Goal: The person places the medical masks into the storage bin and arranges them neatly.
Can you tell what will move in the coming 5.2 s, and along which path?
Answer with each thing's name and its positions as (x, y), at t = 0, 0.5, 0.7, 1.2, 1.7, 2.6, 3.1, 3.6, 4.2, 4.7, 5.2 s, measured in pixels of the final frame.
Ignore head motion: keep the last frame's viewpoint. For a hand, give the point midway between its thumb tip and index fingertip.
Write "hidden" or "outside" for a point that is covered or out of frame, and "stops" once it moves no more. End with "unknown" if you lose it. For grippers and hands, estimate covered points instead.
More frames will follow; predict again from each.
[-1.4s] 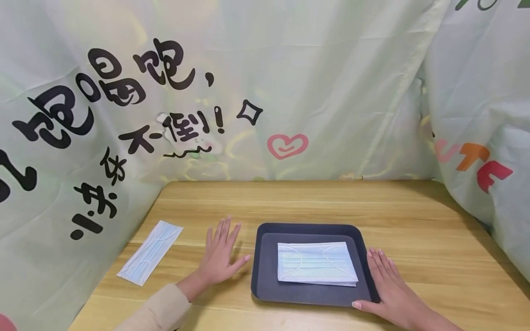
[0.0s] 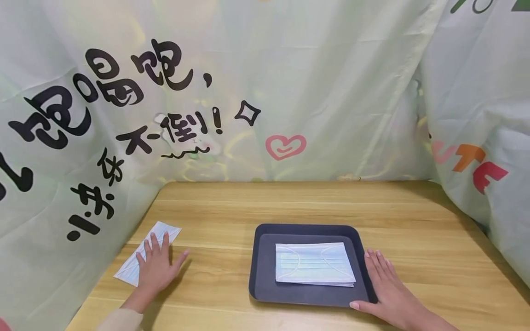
light blue medical mask: (147, 254) (147, 254) (147, 254) (147, 254) (150, 254) (151, 254) (155, 253) (156, 249) (161, 242) (163, 239) (169, 232)
left hand: (179, 243) (148, 253) (137, 262) (130, 267) (122, 275) (129, 278) (132, 273) (137, 271) (137, 255) (141, 244) (147, 234)

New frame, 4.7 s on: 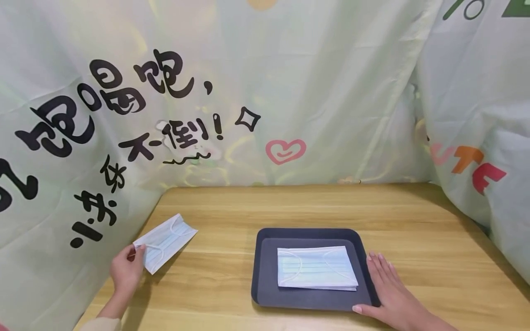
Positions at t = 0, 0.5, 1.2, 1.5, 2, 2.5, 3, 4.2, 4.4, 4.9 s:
light blue medical mask: (165, 244) (170, 237) (199, 237) (202, 236) (217, 237) (240, 247) (253, 245) (311, 254) (316, 259) (317, 261)
left hand: (143, 250) (149, 239) (174, 238) (177, 238) (192, 239) (220, 239) (234, 235) (290, 240) (296, 243) (294, 247)

